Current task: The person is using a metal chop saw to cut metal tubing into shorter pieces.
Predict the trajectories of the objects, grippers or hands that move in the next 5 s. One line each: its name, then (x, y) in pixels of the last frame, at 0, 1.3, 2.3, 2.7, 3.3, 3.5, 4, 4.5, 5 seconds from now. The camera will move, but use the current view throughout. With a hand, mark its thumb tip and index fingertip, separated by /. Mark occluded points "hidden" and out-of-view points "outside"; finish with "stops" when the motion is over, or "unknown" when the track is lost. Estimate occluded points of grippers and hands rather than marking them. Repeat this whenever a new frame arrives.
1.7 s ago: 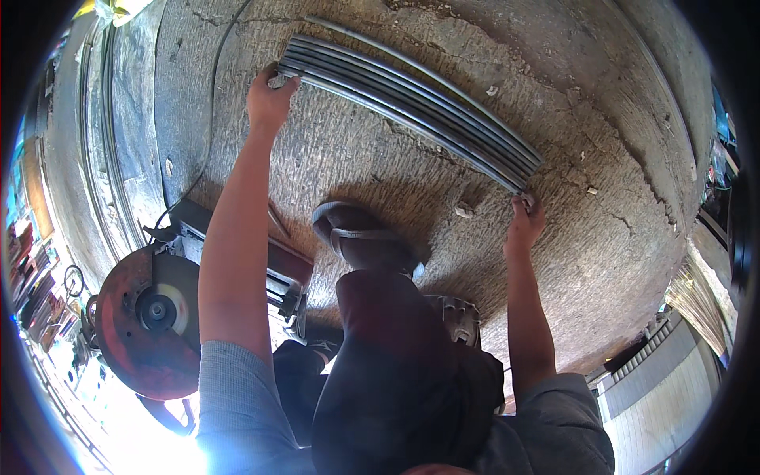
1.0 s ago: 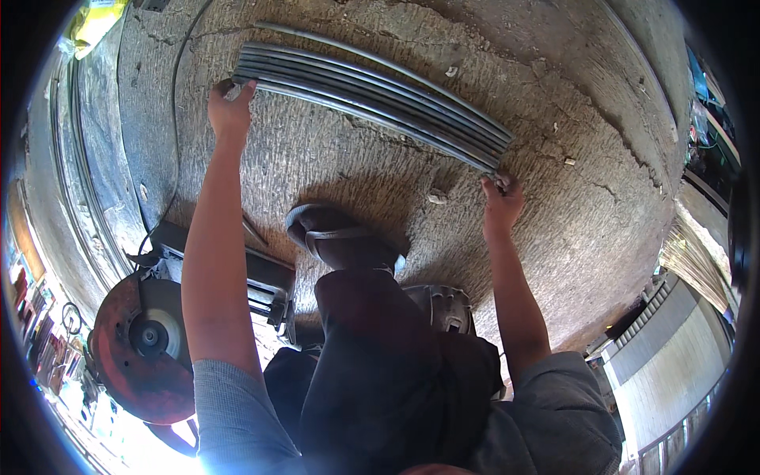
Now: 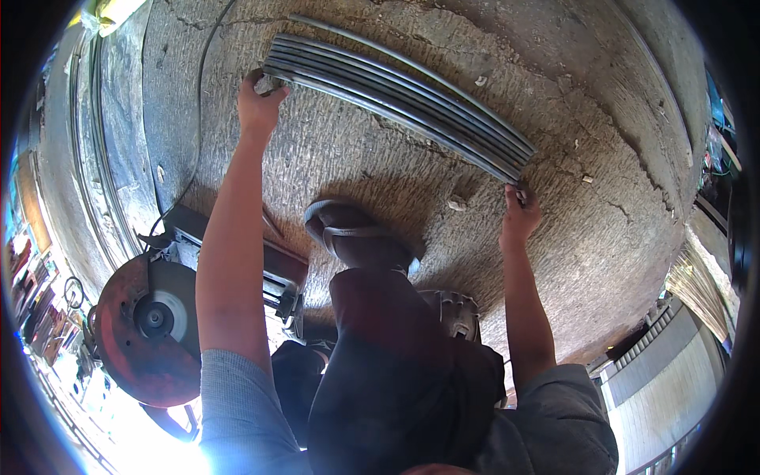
short steel rod: (406, 123) (404, 121) (394, 123) (396, 123) (394, 126) (392, 130) (371, 171) (383, 166) (348, 179)
short steel rod: (427, 71) (427, 71) (427, 71) (427, 71) (427, 71) (427, 71) (427, 71) (431, 69) (377, 143)
left hand: (287, 89)/(264, 73) (294, 92)/(273, 83) (318, 93)/(314, 98) (314, 97)/(312, 95) (315, 93)/(311, 93) (317, 91)/(313, 95) (293, 145)/(303, 141) (284, 154)/(294, 150) (274, 148)/(285, 144)
right hand: (510, 187)/(515, 183) (508, 186)/(518, 178) (496, 176)/(488, 174) (494, 177)/(487, 175) (493, 178)/(490, 176) (491, 186)/(489, 187) (509, 179)/(515, 168) (451, 83)/(452, 76) (409, 158)/(409, 149)

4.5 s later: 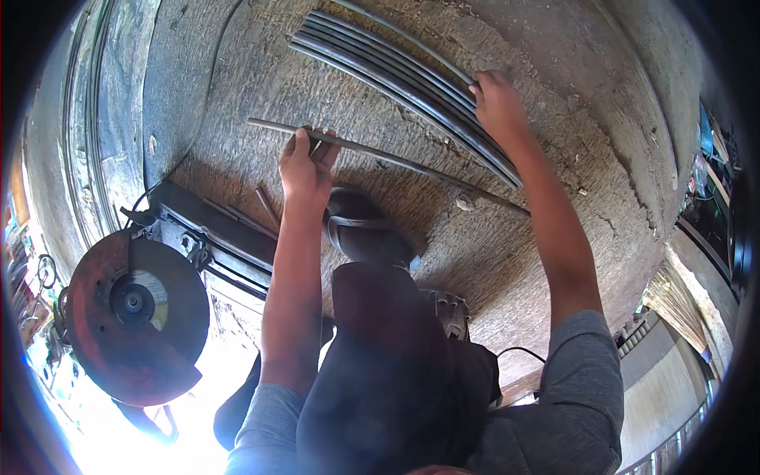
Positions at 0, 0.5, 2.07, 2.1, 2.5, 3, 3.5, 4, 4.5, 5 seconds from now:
short steel rod: (394, 159) (362, 167) (387, 172) stops
short steel rod: (457, 71) (395, 135) hidden hidden hidden hidden hidden hidden hidden hidden
left hand: (298, 133)/(309, 130) (294, 123)/(305, 121) (396, 76)/(392, 37) (394, 76)/(391, 37) (354, 75)/(364, 60) (369, 34)/(380, 12) (374, 58)/(396, 30) (389, 69)/(400, 32) (363, 52)/(356, 19) (303, 43)/(289, 19)
right hand: (474, 87)/(475, 80) (425, 153)/(426, 145) (472, 125)/(472, 113) (463, 131)/(463, 120) (456, 138)/(458, 127) (484, 100)/(485, 88) (483, 99)/(475, 84) (491, 103)/(481, 88) (508, 134)/(513, 123) (530, 169)/(531, 167)

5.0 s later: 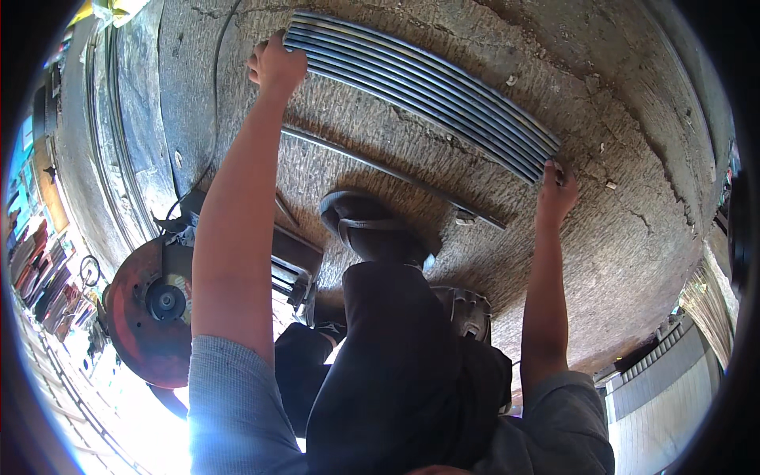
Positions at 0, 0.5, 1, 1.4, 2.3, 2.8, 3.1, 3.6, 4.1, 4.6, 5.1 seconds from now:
left hand: (295, 53)/(278, 31) (304, 47)/(285, 18) (313, 45)/(281, 14) (308, 43)/(287, 11) (316, 51)/(274, 20) (317, 51)/(290, 13) (317, 50)/(287, 13) (314, 53)/(289, 12) (315, 52)/(286, 14) stops

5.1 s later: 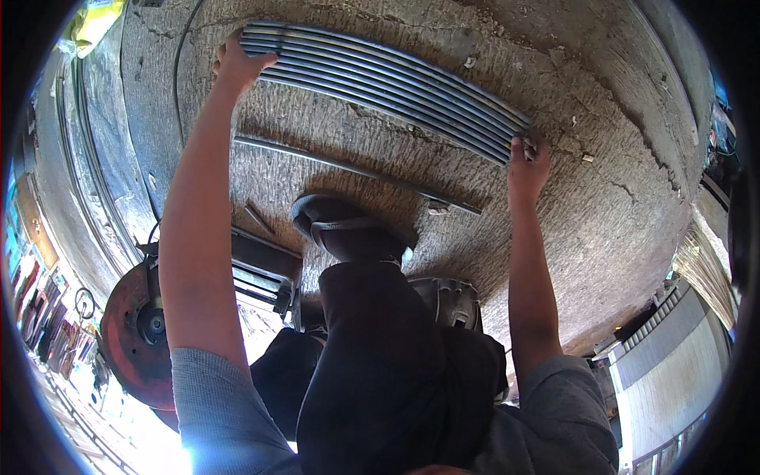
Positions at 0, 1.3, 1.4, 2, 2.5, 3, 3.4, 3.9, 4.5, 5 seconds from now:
short steel rod: (360, 169) (360, 169) (360, 169) (352, 156) (79, 244) outside outside outside outside outside
bunch of cut steel rods: (394, 77) (348, 76) stops
chop saw vise screw handle: hidden hidden hidden (276, 344) (289, 314) (299, 290) (316, 257) stops
left hand: (272, 59)/(238, 29) (274, 82)/(271, 76) (275, 94)/(270, 88) (262, 281)/(254, 268) (248, 348)/(252, 340) (294, 300)/(301, 287) (309, 282)/(316, 265) (313, 274)/(313, 270) (316, 269)/(315, 263) (308, 277)/(313, 275)
right hand: (516, 138)/(529, 129) (437, 117)/(448, 91) (386, 154)/(384, 134) (361, 172)/(359, 162) (102, 271)/(100, 232) unknown

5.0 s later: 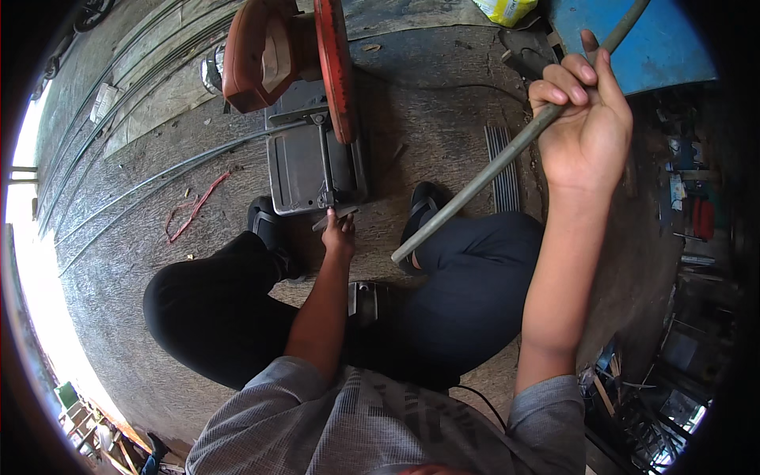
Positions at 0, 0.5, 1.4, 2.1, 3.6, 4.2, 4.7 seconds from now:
short steel rod: (546, 116) outside (451, 75) (459, 78) (431, 171) (359, 107) hidden
long steel rod: (169, 170) (169, 170) (169, 170) (169, 170) (169, 170) (169, 170) (199, 166)
left hand: (324, 215)/(333, 218) (348, 226)/(343, 223) (311, 227)/(328, 224) (327, 223)/(328, 220) outside (188, 115)/(188, 109) (210, 163)/(209, 162)
right hand: (603, 55)/(580, 32) outside outside (510, 14)/outside (429, 171)/(432, 165) (469, 219)/(454, 186) (398, 247)/(397, 202)

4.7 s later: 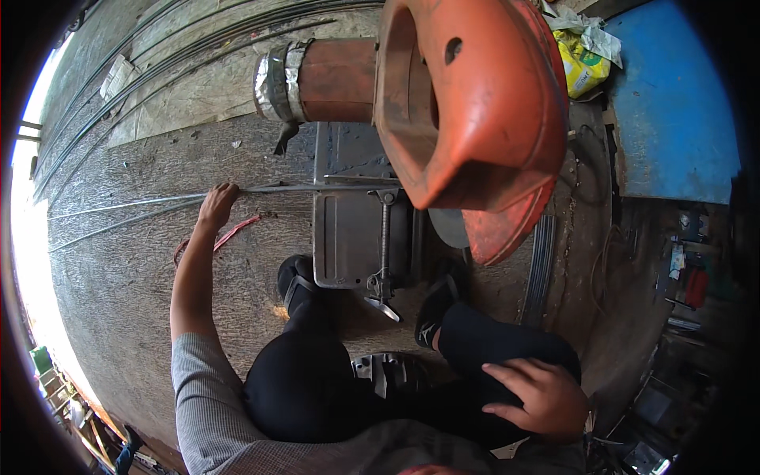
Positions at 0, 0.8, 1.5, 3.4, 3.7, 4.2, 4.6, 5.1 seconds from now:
long steel rod: (220, 191) (226, 195) (243, 195) (231, 198) (276, 187) (345, 191) (396, 190) (389, 187)
left hand: (235, 197)/(234, 194) (249, 198)/(243, 195) (251, 198)/(241, 196) (224, 204)/(222, 203) (269, 194)/(265, 184) (247, 201)/(239, 200) (265, 196)/(255, 193) (225, 234)/(221, 223)
right hand: (490, 411)/(494, 367) (267, 205)/(271, 202) (291, 199)/(295, 195) (371, 293)/(368, 289) (509, 224)/(506, 223) (445, 197)/(445, 198) (468, 204)/(467, 198) (454, 247)/(461, 242)

